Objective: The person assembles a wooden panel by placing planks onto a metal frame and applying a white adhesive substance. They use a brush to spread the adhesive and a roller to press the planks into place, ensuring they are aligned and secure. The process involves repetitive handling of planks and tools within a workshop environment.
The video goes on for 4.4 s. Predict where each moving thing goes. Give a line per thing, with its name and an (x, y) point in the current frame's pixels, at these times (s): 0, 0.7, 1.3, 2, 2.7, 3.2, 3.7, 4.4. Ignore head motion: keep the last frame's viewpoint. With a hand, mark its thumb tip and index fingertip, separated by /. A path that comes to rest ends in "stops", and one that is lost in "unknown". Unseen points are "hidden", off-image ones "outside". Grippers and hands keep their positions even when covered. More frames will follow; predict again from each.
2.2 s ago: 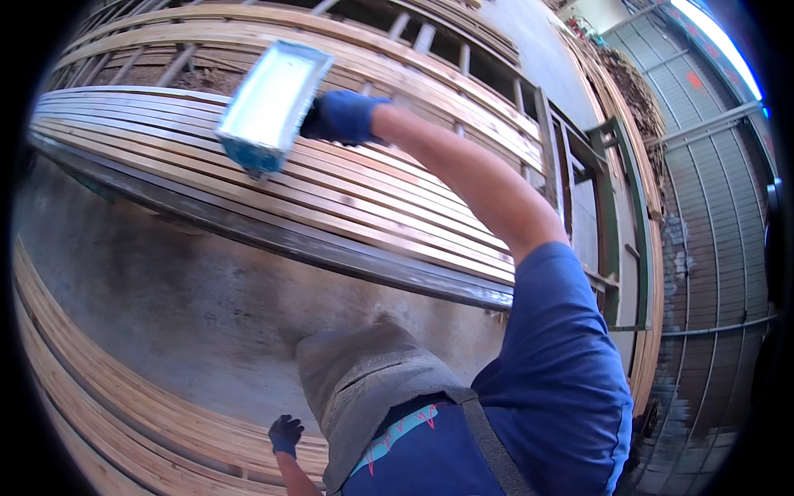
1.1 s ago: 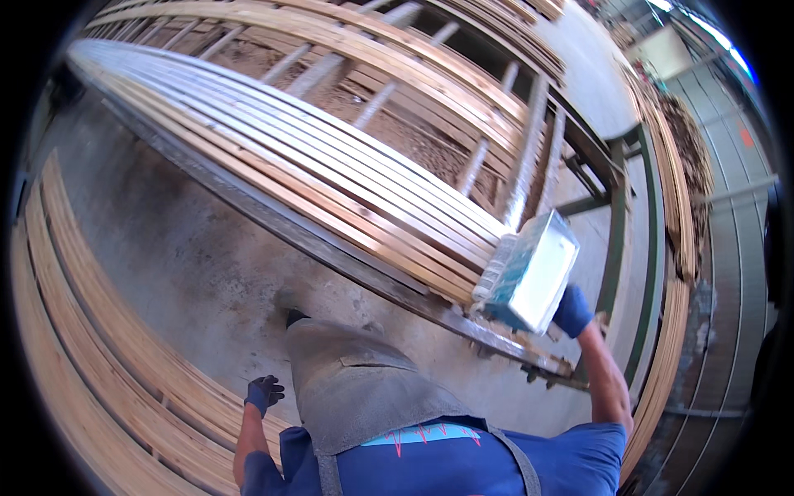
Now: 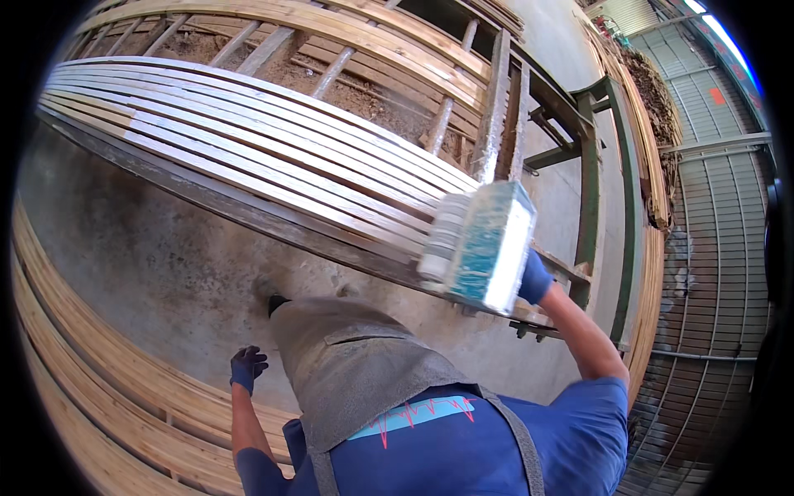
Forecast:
teal glue roller applicator box: (484, 246) (406, 178) (485, 231) (521, 247) (537, 218) (505, 185) (456, 144) (181, 61)
left hand: (251, 347)/(257, 349) (246, 328)/(251, 330) (265, 364)/(271, 367) (255, 352)/(262, 355) (259, 357)/(267, 360) (261, 350)/(268, 351) (229, 339)/(236, 339) (136, 268)/(140, 265)
right hand: (491, 267)/(486, 254) (432, 209)/(433, 205) (500, 258)/(496, 250) (531, 272)/(531, 268) (543, 249)/(542, 241) (518, 213)/(521, 212) (472, 176)/(470, 168) (183, 84)/(187, 82)

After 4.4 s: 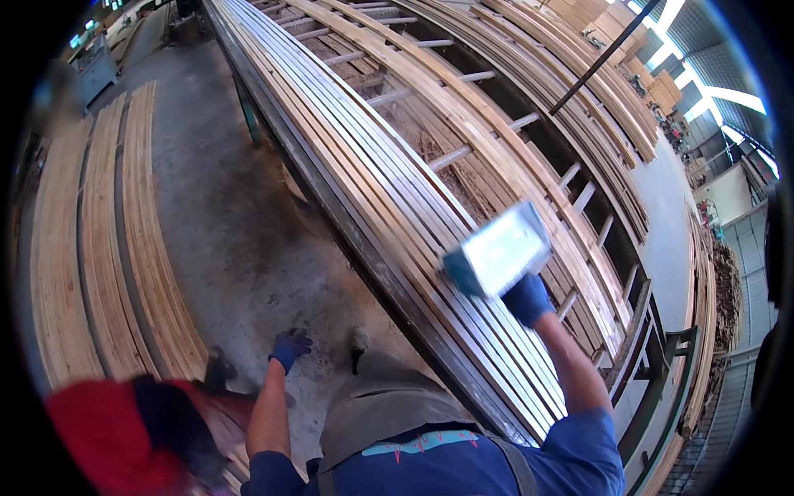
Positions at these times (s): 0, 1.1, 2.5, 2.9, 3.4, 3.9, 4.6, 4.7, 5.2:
teal glue roller applicator box: (499, 252) (556, 331) (513, 360) (446, 244) (296, 58) (240, 14) (291, 87) (325, 110) (308, 49)
left hand: (299, 336)/(302, 334) (250, 312)/(254, 318) (238, 310)/(242, 316) (208, 296)/(211, 303) (185, 216)/(188, 222) (165, 186)/(169, 190) (188, 130)/(189, 137) (189, 130)/(190, 137) (181, 128)/(180, 136)
right hand: (496, 282)/(496, 278) (554, 354)/(554, 348) (503, 381)/(506, 367) (443, 272)/(444, 266) (295, 69)/(300, 71) (243, 20)/(248, 22) (275, 91)/(282, 94) (302, 119)/(311, 119) (296, 56)/(302, 55)

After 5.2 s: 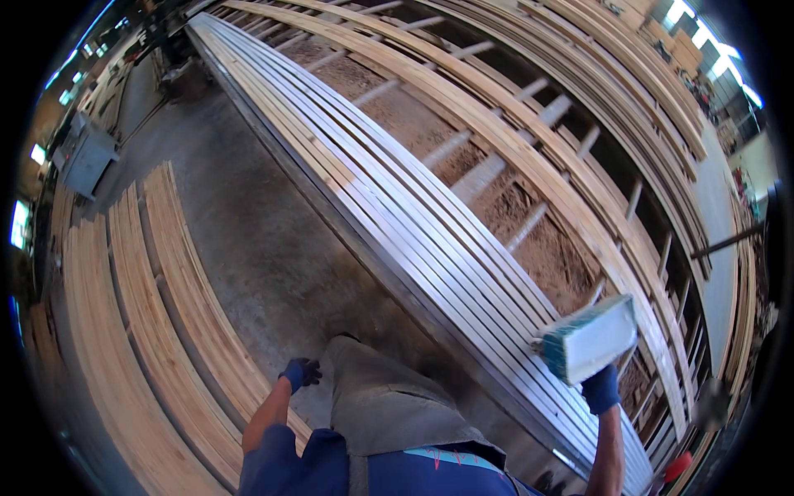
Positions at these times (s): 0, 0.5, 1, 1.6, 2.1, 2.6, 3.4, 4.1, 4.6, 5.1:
teal glue roller applicator box: (588, 340) (359, 92) (276, 46) (400, 230) (289, 110) (229, 42) (249, 41) (221, 18) (207, 21) (220, 46)
left hand: (316, 360)/(318, 367) (255, 324)/(259, 328) (218, 267)/(224, 273) (225, 225)/(229, 232) (213, 235)/(216, 241) (196, 193)/(200, 197) (186, 173)/(188, 179) (175, 142)/(178, 145) (169, 139)/(172, 144) (175, 128)/(176, 133)
right hand: (580, 365)/(583, 355) (381, 121)/(387, 123) (282, 59)/(287, 59) (434, 293)/(439, 283) (318, 160)/(324, 154) (235, 52)/(243, 51) (265, 65)/(271, 64) (226, 24)/(231, 22) (210, 26)/(214, 27) (229, 61)/(237, 60)

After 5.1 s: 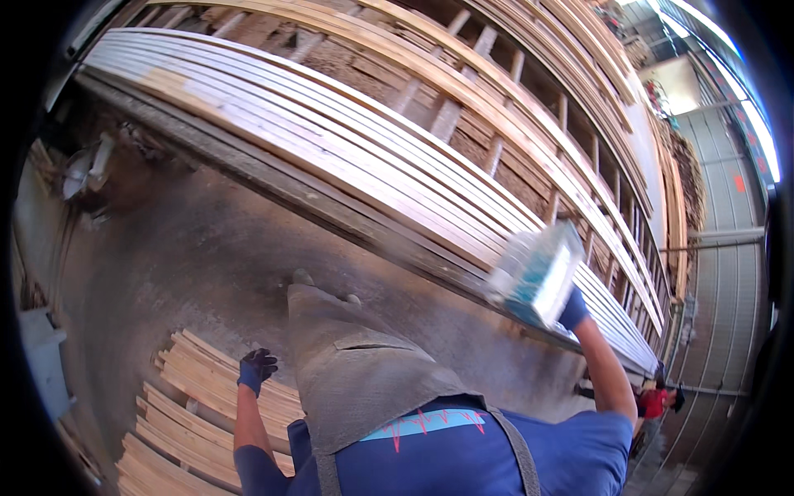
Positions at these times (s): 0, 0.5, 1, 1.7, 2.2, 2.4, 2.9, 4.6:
teal glue roller applicator box: (538, 273) (484, 213) (178, 44) (75, 115) (91, 141) (96, 147) (82, 152) (82, 152)
left hand: (262, 349)/(268, 351) (232, 336)/(238, 338) (171, 310)/(178, 311) (156, 323)/(164, 323) (130, 348)/(139, 347) (146, 355)/(156, 354) (113, 315)/(125, 318) (148, 23)/(155, 18)
right hand: (546, 292)/(540, 279) (505, 250)/(504, 239) (204, 62)/(213, 59) (92, 121)/(98, 117) (103, 150)/(108, 147) (109, 153)/(113, 150) (99, 159)/(104, 156) (234, 3)/(246, 26)

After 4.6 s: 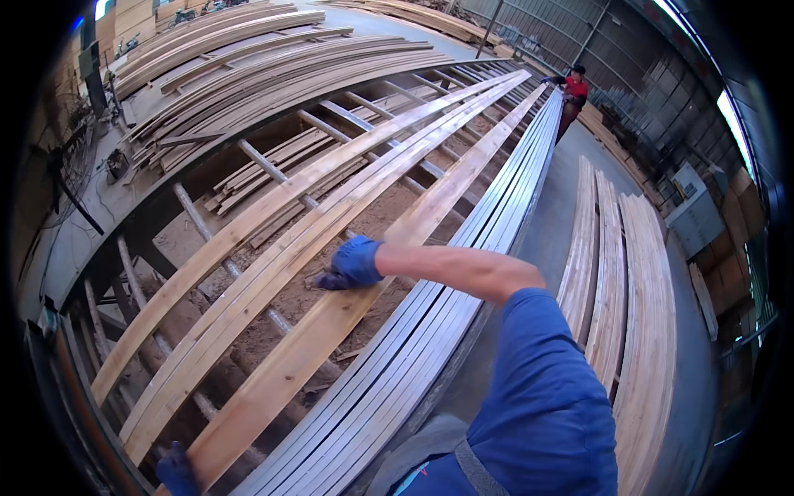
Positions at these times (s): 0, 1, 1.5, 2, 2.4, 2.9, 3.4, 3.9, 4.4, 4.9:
single long wooden plank: (391, 248) (223, 292) (215, 350) (219, 313) (170, 278) stops
wide bunch of glue-edged wooden planks: (428, 295) (428, 295) (428, 295) (314, 436) (310, 450) (309, 340) (325, 323) (261, 356) (229, 363) (254, 288)
left hand: (183, 453)/(177, 441) (109, 402)/(98, 392) unknown
right hand: (319, 284)/(351, 280) (225, 239)/(233, 234) (246, 312)/(234, 305) (260, 300)/(256, 300) (243, 304)/(237, 301) (309, 379)/(300, 372) (321, 406)/(335, 392) (300, 362)/(316, 376) (293, 338)/(290, 341) (245, 309)/(243, 302)

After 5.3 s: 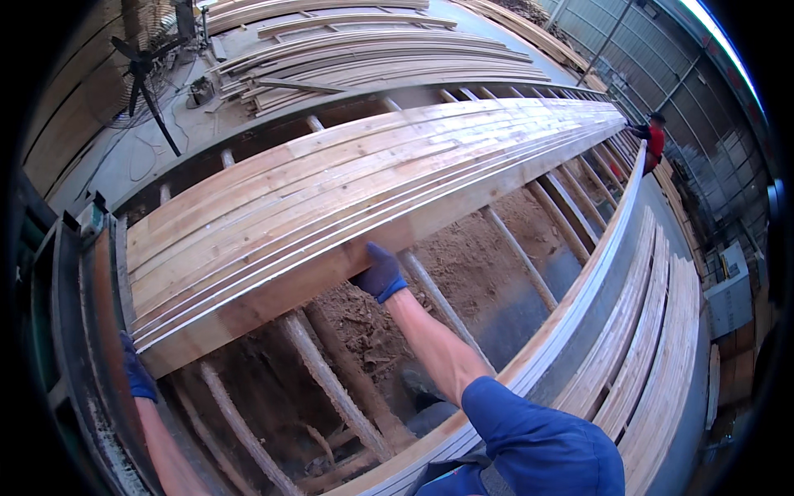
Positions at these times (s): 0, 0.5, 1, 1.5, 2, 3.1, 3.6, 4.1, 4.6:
wide bunch of glue-edged wooden planks: (372, 226) (389, 262) (394, 297) (334, 304) (332, 335) (327, 286) (342, 265) stops
narrow bunch of glue-edged wooden planks: (515, 378) (515, 378) (515, 378) (515, 378) (515, 378) (515, 378) (408, 446) (427, 429) (391, 370)
left hand: (123, 336)/(125, 328) (139, 387)/(140, 378) (192, 447)/(184, 438) (200, 436)/(184, 433) (222, 455)/(187, 446) outside outside outside (180, 453)/(182, 444)
right hand: (371, 243)/(351, 230) (386, 275)/(376, 263) (421, 321)/(406, 326) (417, 307)/(406, 316) (425, 329)/(422, 349) (402, 295)/(397, 308) (508, 442)/(503, 444) (505, 428)/(503, 437) (462, 357)/(443, 356)

